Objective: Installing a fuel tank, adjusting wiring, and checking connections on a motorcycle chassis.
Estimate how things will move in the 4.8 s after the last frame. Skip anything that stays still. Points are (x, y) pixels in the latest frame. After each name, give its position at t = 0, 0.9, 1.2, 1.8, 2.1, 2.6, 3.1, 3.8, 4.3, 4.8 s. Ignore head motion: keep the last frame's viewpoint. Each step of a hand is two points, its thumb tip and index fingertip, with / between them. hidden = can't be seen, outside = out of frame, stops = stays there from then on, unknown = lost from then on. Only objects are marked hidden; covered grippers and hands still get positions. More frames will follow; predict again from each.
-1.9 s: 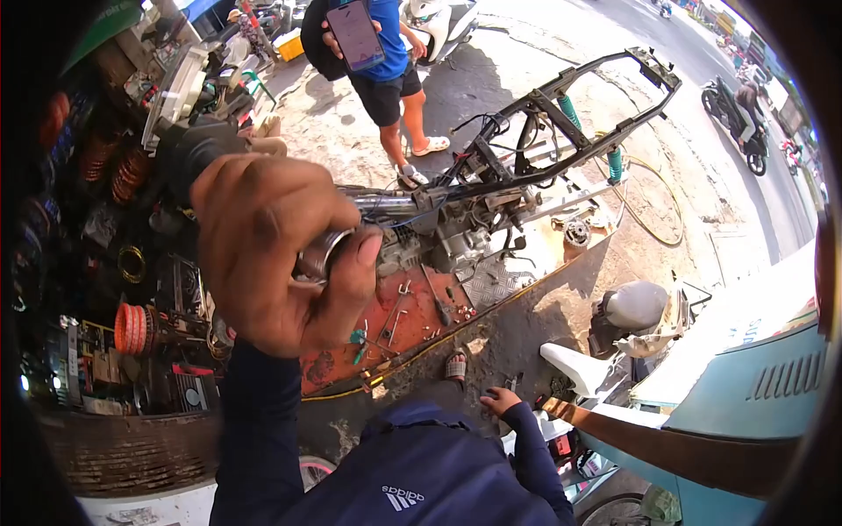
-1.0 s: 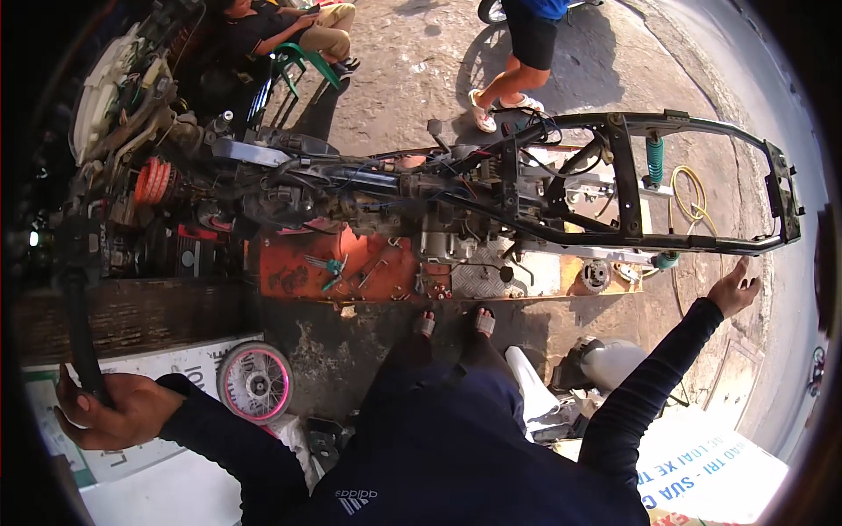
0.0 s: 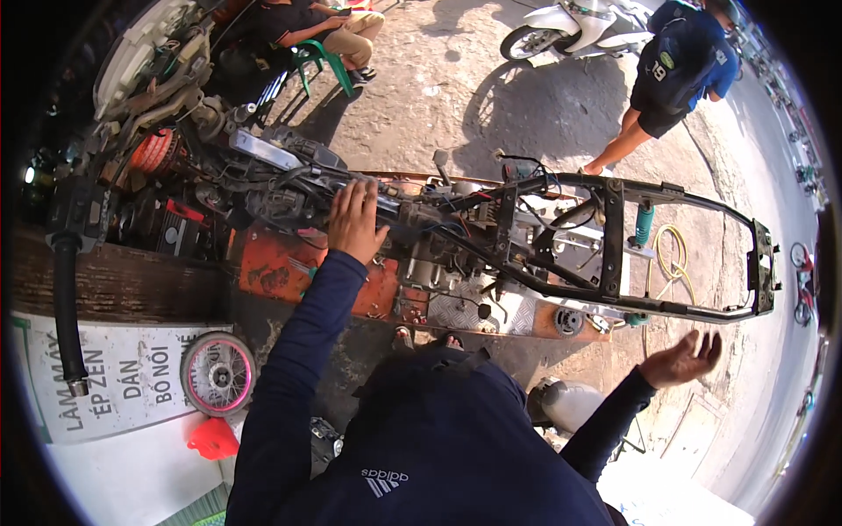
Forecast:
long black-handled screwdriver: (397, 291) (397, 291) (397, 291) (397, 291) (397, 291) (397, 291) (397, 291) (397, 291) (397, 291) (410, 278)
blue electrical wires: (410, 201) (426, 207) (435, 203) (443, 211) (393, 214) stops
left hand: (384, 220)/(377, 179) (403, 214)/(400, 203) (410, 215)/(405, 205) (407, 232)/(403, 213) (311, 228)/(308, 225) (315, 227)/(317, 221) (287, 399)/(284, 396) (340, 207)/(333, 188) (336, 203)/(337, 187) (332, 210)/(332, 194)
right hand: (697, 332)/(718, 336) (452, 217)/(448, 213) (477, 201)/(480, 198) (493, 208)/(495, 193) (446, 297)/(447, 275) (402, 372)/(414, 373) (354, 415)/(360, 415) (332, 211)/(346, 204) (339, 217)/(348, 205) (398, 303)/(412, 299)

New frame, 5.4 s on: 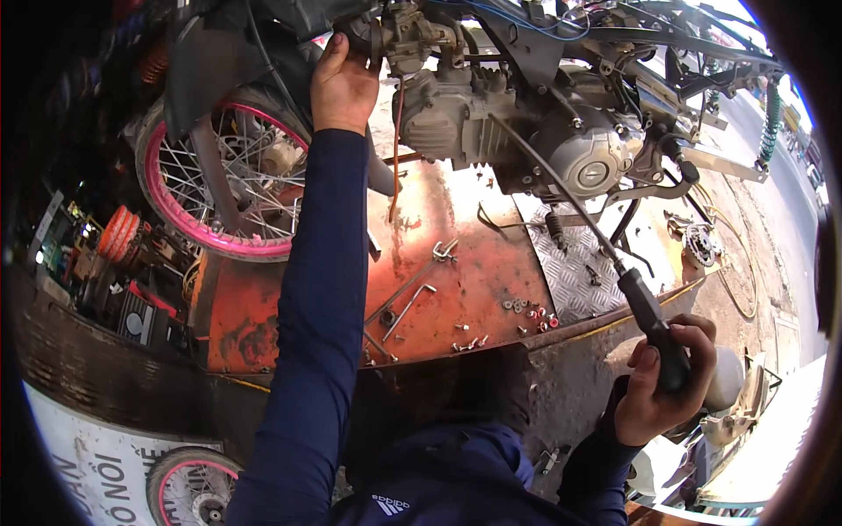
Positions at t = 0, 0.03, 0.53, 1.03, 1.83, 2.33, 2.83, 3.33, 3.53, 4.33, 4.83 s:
long black-handled screwdriver: (618, 266) (628, 253) (572, 228) (557, 213) (502, 87) (475, 81) (482, 109) (488, 107) (495, 104) (485, 101) (504, 102)
left hand: (339, 35)/(345, 27) (341, 33)/(345, 26) (331, 44)/(335, 34) (348, 50)/(333, 34) (399, 70)/(392, 44) stops
right hand: (651, 342)/(678, 326) (654, 339)/(682, 322) (589, 186)/(620, 158) (565, 179)/(590, 152) (549, 122)/(705, 127) (478, 153)/(570, 31) (433, 108)/(454, 77) (420, 91)/(430, 69) (430, 80)/(438, 60) (409, 80)/(415, 55) (418, 75)/(424, 52)

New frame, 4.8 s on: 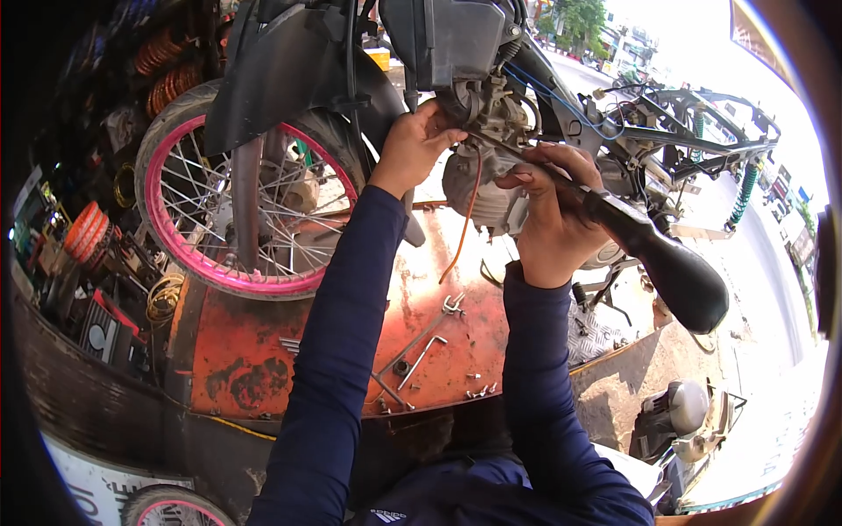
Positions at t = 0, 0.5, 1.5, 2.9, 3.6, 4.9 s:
long black-handled screwdriver: (581, 200) (589, 197) (588, 187) (593, 150) (590, 183) (668, 234)
left hand: (458, 131)/(462, 107) (474, 118)/(465, 111) (479, 102)/(473, 109) (481, 103)/(476, 111) (494, 114)/(489, 126) (489, 138)/(502, 137)
right hand: (532, 166)/(545, 148) (527, 164)/(540, 156) (526, 156)/(535, 143) (524, 135)/(526, 126) (517, 142)/(523, 137) (679, 276)/(695, 242)

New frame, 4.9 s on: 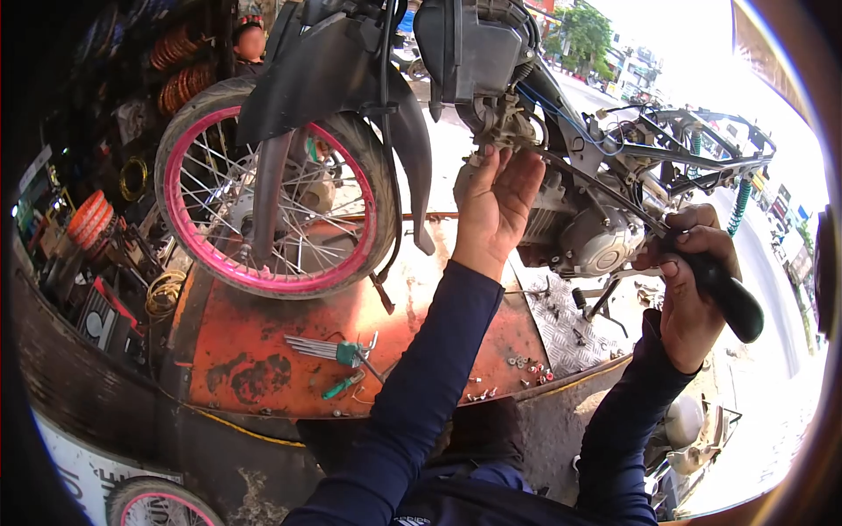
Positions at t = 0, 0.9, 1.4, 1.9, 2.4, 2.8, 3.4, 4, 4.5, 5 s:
long black-handled screwdriver: (654, 226) (612, 183) (592, 160) (601, 167) (595, 160) (596, 157) (592, 169) (579, 342) (418, 387) (336, 421)
left hand: (496, 148)/(508, 148) (505, 161)/(514, 155) (478, 143)/(469, 137) (476, 145)/(471, 143) (477, 146)/(473, 144) (481, 144)/(473, 139) (462, 128)/(476, 144) (541, 375)/(532, 369) (545, 428)/(538, 418) (362, 438)/(352, 415)
right hand: (664, 261)/(678, 234) (682, 246)/(680, 239) (684, 194)/(675, 146) (682, 192)/(673, 138) (688, 218)/(670, 174) (676, 195)/(676, 144) (675, 216)/(665, 174) (610, 379)/(619, 382) (440, 415)/(442, 415) (425, 445)/(419, 417)

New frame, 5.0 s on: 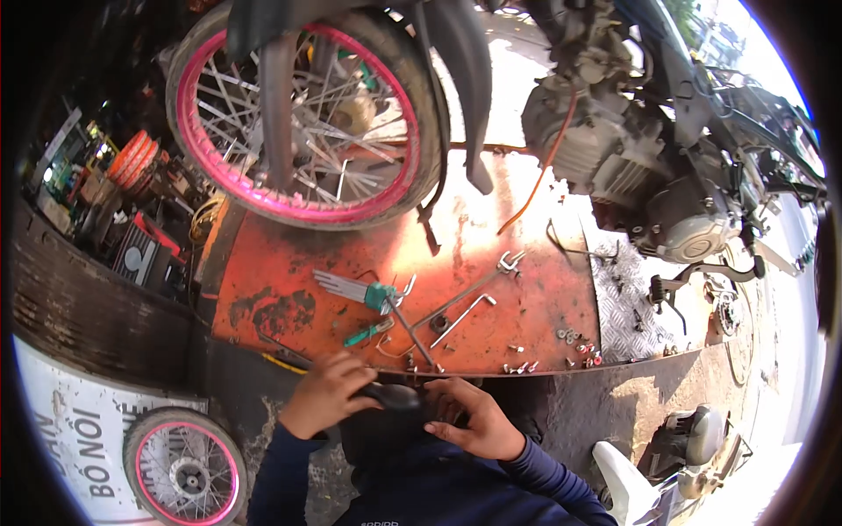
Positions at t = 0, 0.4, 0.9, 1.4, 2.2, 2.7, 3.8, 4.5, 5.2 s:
long black-handled screwdriver: (345, 381) (277, 314) (281, 330) stops
blue electrical wires: (673, 59) (673, 59) (665, 53) (662, 38) (680, 49) (682, 42) stops
left hand: (374, 399)/(367, 372) (292, 323)/(287, 304) (559, 22)/(543, 27) (561, 33)/(546, 16) (566, 32)/(551, 24) (596, 99)/(521, 20) (588, 89)/(569, 45) (623, 83)/(653, 41) (623, 77)/(645, 49)
right hand: (438, 424)/(439, 390) (667, 315)/(676, 303) (632, 44)/(631, 33) (635, 17)/(641, 10) (630, 5)/(645, 15) (638, 65)/(634, 50) (647, 72)/(641, 62) (643, 79)/(638, 62) (653, 101)/(656, 88)

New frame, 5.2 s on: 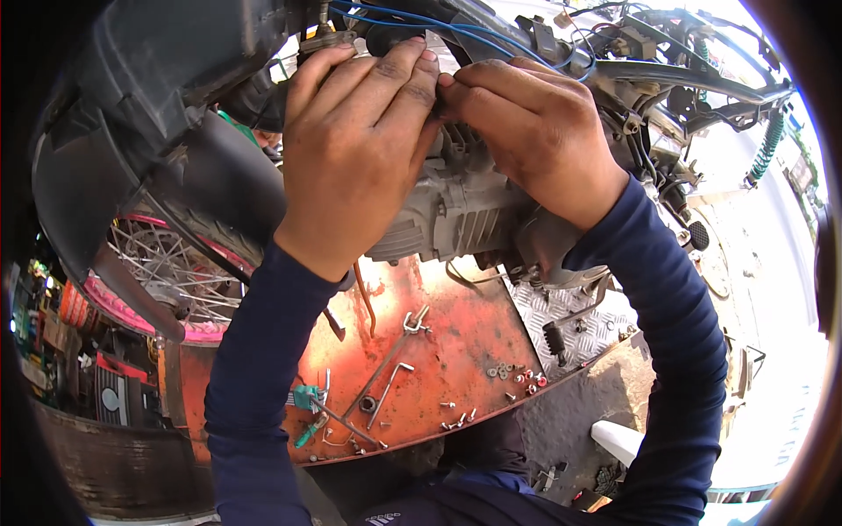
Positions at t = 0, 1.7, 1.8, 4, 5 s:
left hand: (426, 110)/(438, 55) (439, 88)/(438, 70) (427, 83)/(420, 75) unknown
right hand: (473, 127)/(468, 107) (496, 76)/(453, 56) (473, 73)/(436, 57) (507, 416)/(504, 412) (445, 451)/(445, 429)

